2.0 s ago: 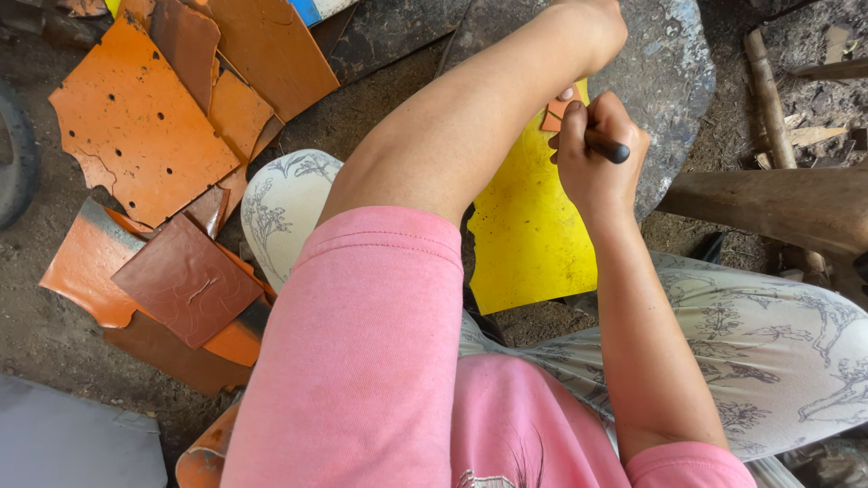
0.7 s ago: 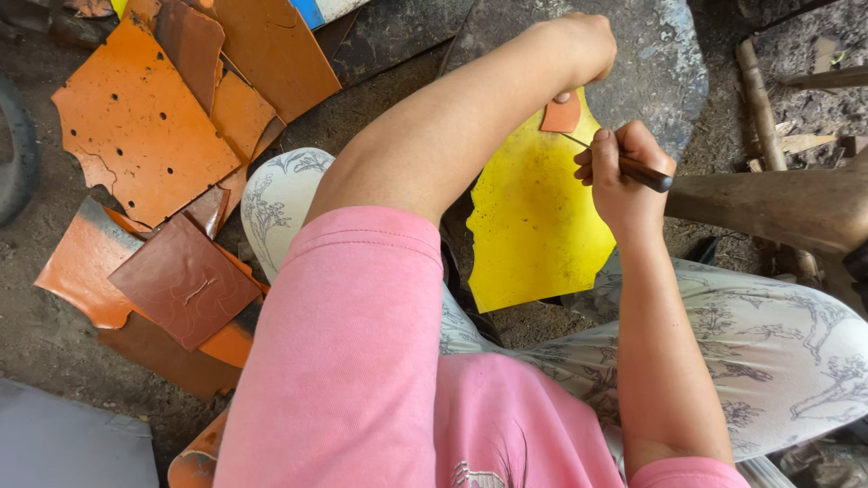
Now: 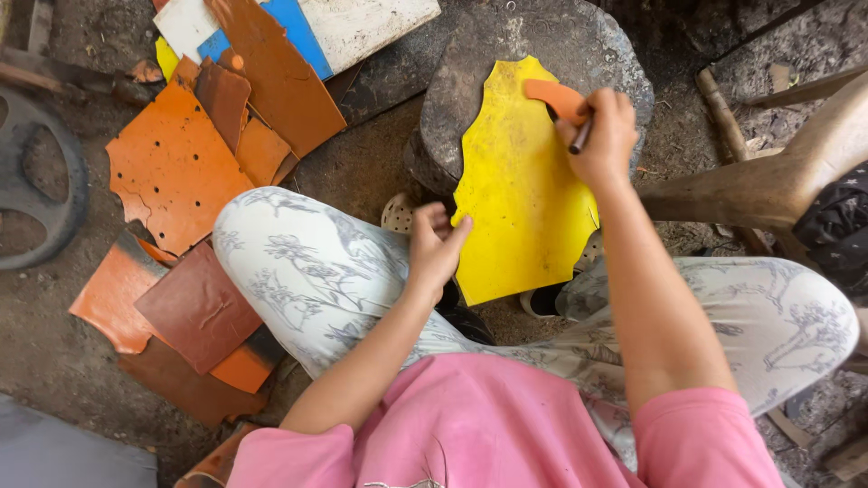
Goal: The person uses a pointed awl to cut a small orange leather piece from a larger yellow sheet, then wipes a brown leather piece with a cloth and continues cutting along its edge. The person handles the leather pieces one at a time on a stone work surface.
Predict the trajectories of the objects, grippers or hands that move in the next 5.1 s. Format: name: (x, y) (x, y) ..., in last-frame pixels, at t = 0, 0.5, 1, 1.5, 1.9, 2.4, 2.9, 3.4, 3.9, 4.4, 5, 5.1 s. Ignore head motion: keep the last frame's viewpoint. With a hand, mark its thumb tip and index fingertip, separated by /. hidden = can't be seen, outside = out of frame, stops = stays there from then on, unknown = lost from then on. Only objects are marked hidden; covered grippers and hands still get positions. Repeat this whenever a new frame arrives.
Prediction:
yellow leather sheet: (522, 190) (498, 142) outside (214, 219) (196, 322) stops
small curved orange leather piece: (557, 98) (605, 81) outside (311, 89) (276, 146) (359, 101) (402, 57) outside outside (619, 95) (549, 117) (540, 120)
awl with dark wooden handle: (580, 136) (691, 127) (630, 3) (345, 26) (313, 108) (409, 109) (453, 73) (504, 28) (705, 72) (656, 164) (556, 181) (634, 197)
large brown leather sheet with holes and a narrow tail: (281, 70) (281, 70) (281, 70) (281, 70) (281, 70) (281, 70) (273, 68) (317, 10) outside (516, 117) (523, 112) (523, 112)
left hand: (470, 220)/(447, 204) (454, 220)/(447, 191) (299, 60)/(261, 17) (259, 279)/(242, 271) (240, 318)/(242, 343) (334, 121)/(331, 126) (339, 101)/(342, 107) (393, 45)/(394, 48) (397, 27)/(401, 14) (479, 213)/(480, 205) (531, 140)/(485, 100) (549, 128)/(506, 88)
right hand: (564, 123)/(588, 105) (618, 107)/(645, 103) outside (334, 66)/(332, 48) (299, 136)/(298, 119) (378, 110)/(390, 100) (424, 70)/(439, 63) (469, 24)/(492, 15) (659, 34)/(702, 43) (632, 122)/(655, 127) (535, 169)/(552, 170) (618, 151)/(636, 154)

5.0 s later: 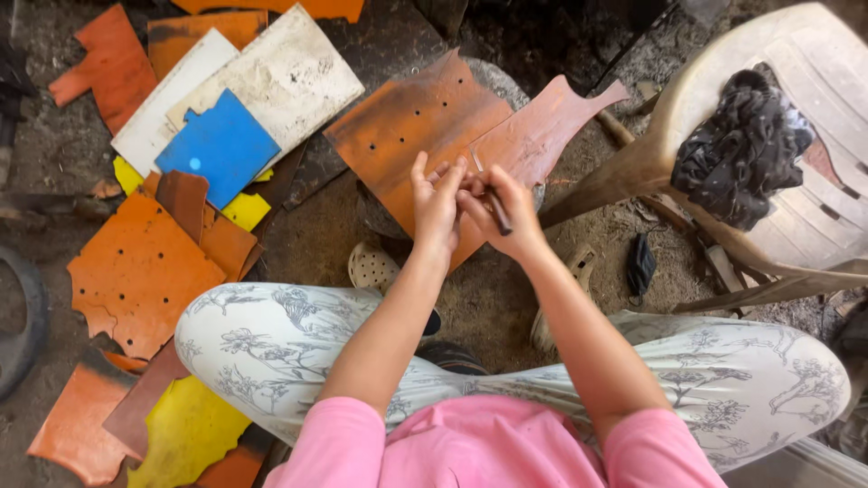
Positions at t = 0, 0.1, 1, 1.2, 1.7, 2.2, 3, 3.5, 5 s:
small curved orange leather piece: (476, 155) (470, 160) (412, 123) (343, 183) (390, 191) (393, 193) (392, 185) (403, 183) (304, 175)
awl with dark wooden handle: (494, 201) (555, 195) (627, 153) (486, 210) (433, 175) (401, 136) (393, 107) (374, 115) (362, 95)
large brown leather sheet with holes and a narrow tail: (454, 149) (454, 149) (454, 149) (454, 149) (453, 129) (447, 128) (450, 143) (459, 136) (448, 141)
crumpled black and grey cloth: (743, 149) (743, 149) (568, 123) (470, 165) (411, 134) (386, 94) (361, 104) (364, 112) (316, 99)
left hand: (466, 173)/(422, 153) (478, 163)/(437, 142) (427, 125)/(427, 124) (370, 167)/(338, 181) (409, 187)/(368, 178) (412, 186)/(368, 176) (415, 183)/(368, 171) (415, 184)/(381, 169) (322, 163)/(312, 176)
right hand: (474, 195)/(488, 192) (531, 163)/(545, 162) (583, 148)/(606, 129) (474, 212)/(483, 178) (417, 157)/(430, 141) (386, 126)/(398, 113) (374, 110)/(379, 99) (369, 120)/(371, 110) (332, 90)/(352, 84)

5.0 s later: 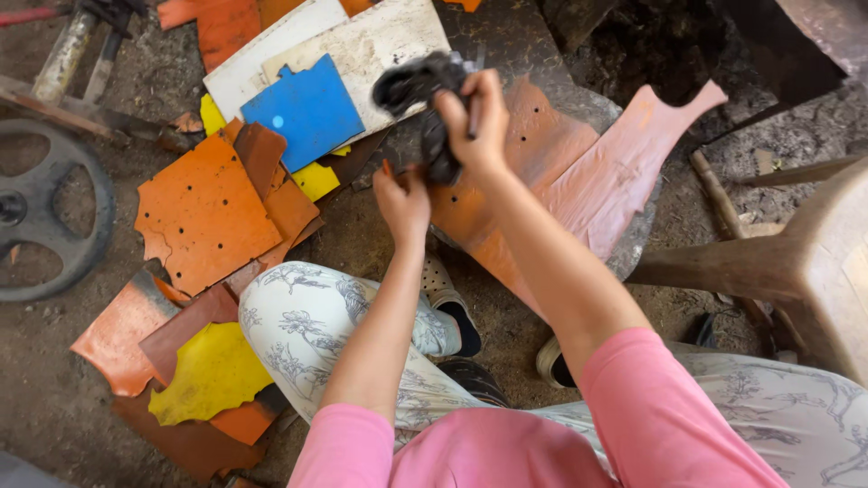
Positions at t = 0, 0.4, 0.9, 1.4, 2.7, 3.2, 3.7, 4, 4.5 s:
small curved orange leather piece: (388, 169) (417, 172) (418, 164) (413, 151) (507, 266) (507, 264) (507, 269) (512, 259) (400, 204)
awl with dark wooden handle: (475, 108) (600, 146) (568, 319) (596, 265) (618, 161) (708, 111) (665, 94) (831, 68) (517, 194)
large brown leather sheet with holes and a narrow tail: (556, 187) (525, 196) (543, 181) (536, 164) (527, 214) (530, 200) (531, 199) (532, 199) (537, 210)
crumpled black and grey cloth: (427, 102) (571, 143) (546, 274) (595, 235) (621, 134) (695, 77) (652, 68) (801, 32) (536, 149)
left hand: (410, 163)/(394, 171) (432, 159)/(418, 170) (439, 160)/(427, 170) (430, 154)/(413, 154) (519, 277)/(540, 256) (519, 279)/(540, 256) (517, 281)/(541, 259) (524, 275)/(547, 249) (413, 187)/(399, 200)
right hand: (446, 96)/(467, 95) (570, 146)/(594, 122) (550, 322)/(562, 303) (577, 269)/(596, 252) (604, 164)/(620, 149) (685, 126)/(698, 115) (647, 100)/(664, 83) (811, 77)/(833, 59) (506, 182)/(517, 167)

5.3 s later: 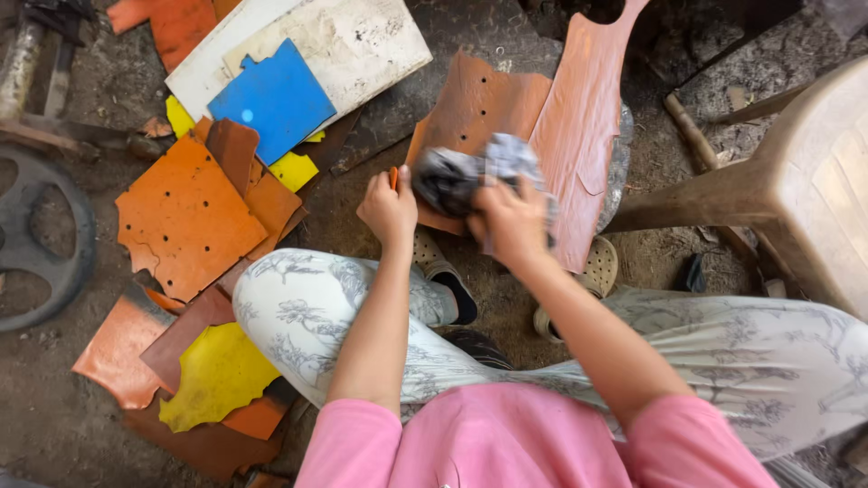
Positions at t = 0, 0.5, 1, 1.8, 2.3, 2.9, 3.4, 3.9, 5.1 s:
small curved orange leather piece: (393, 178) (398, 177) (383, 166) (557, 187) (549, 210) (507, 198) (507, 198) (486, 194) (476, 180)
awl with dark wooden handle: (488, 224) (474, 230) (777, 184) (570, 205) (565, 225) (550, 200) (545, 203) (520, 198) (513, 205)
large brown leather sheet with holes and a narrow tail: (529, 146) (530, 142) (525, 149) (525, 149) (523, 132) (527, 113) (534, 119) (545, 131) (548, 118)
crumpled black and grey cloth: (477, 176) (478, 186) outside (840, 233) stops
left hand: (401, 169)/(394, 187) (401, 170)/(393, 185) (385, 149)/(376, 159) (511, 160)/(471, 124) (449, 182)/(388, 168) (495, 212)/(465, 205) (494, 218)/(476, 210) (467, 207)/(448, 186) (470, 203)/(460, 171)
right hand: (478, 216)/(484, 200) (464, 231)/(472, 216) (803, 163)/(811, 159) (547, 204)/(562, 187) (558, 220)/(561, 215) (533, 198)/(536, 186) (540, 198)/(541, 194) (507, 195)/(505, 171) (490, 207)/(502, 196)

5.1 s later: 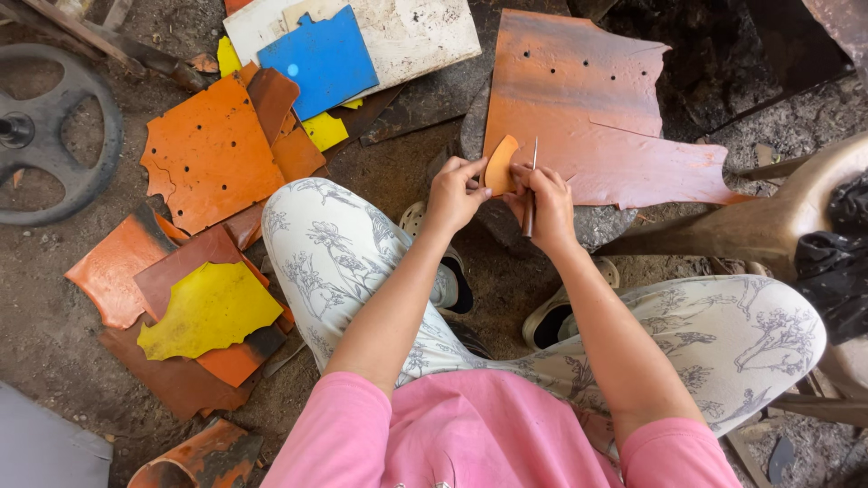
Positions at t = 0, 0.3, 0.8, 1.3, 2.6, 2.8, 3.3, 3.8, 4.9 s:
awl with dark wooden handle: (530, 199) (524, 194) (555, 183) (567, 176) (545, 180) (565, 168) (556, 141) (553, 128) (558, 179)
left hand: (489, 192)/(486, 159) (488, 188)/(486, 161) (462, 156)/(460, 138) (495, 181)/(502, 145) (490, 193)/(493, 159) (489, 195)/(491, 156) (489, 197)/(489, 165) (488, 193)/(488, 173) (487, 194)/(487, 175)
right hand: (508, 198)/(522, 188) (504, 191)/(509, 170) (531, 161)/(542, 161) (555, 151)/(548, 156) (531, 156)/(534, 158) (550, 143)/(548, 154) (536, 118)/(536, 133) (528, 114)/(529, 130) (534, 165)/(535, 182)

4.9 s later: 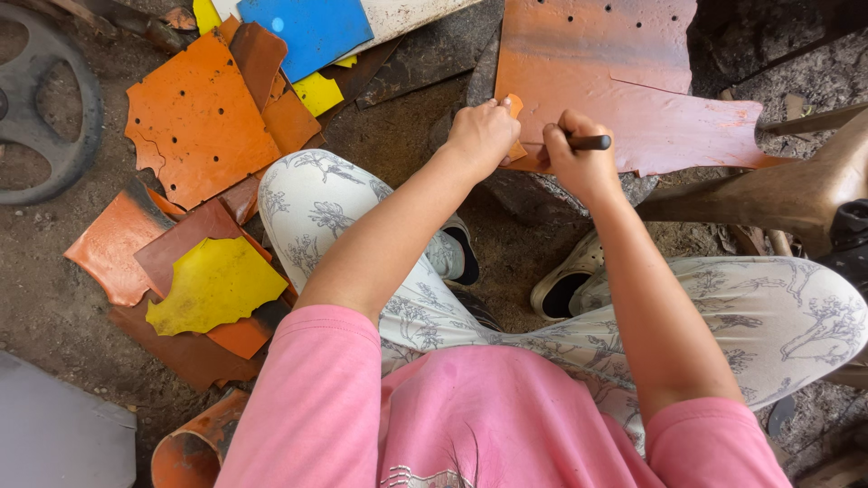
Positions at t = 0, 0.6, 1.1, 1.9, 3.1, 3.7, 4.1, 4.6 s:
small curved orange leather piece: (515, 127) (512, 125) (513, 129) (512, 131) (533, 151) (533, 154) (526, 146) (517, 139)
awl with dark wooden handle: (576, 142) (589, 172) (562, 173) (585, 159) (543, 101) (518, 96) (542, 55) (563, 45)
left hand: (497, 160)/(497, 139) (500, 151)/(494, 112) (496, 156)/(496, 102) (494, 156)/(495, 108) (585, 164)/(579, 142) (578, 160)/(573, 140) (549, 154)/(553, 126) (548, 157)/(539, 135)
right hand: (550, 127)/(551, 146) (555, 145)/(557, 165) (535, 154)/(542, 173) (555, 142)/(564, 163) (514, 134)/(524, 129) (492, 123)/(514, 115) (507, 83)/(537, 80) (525, 67)/(550, 70)

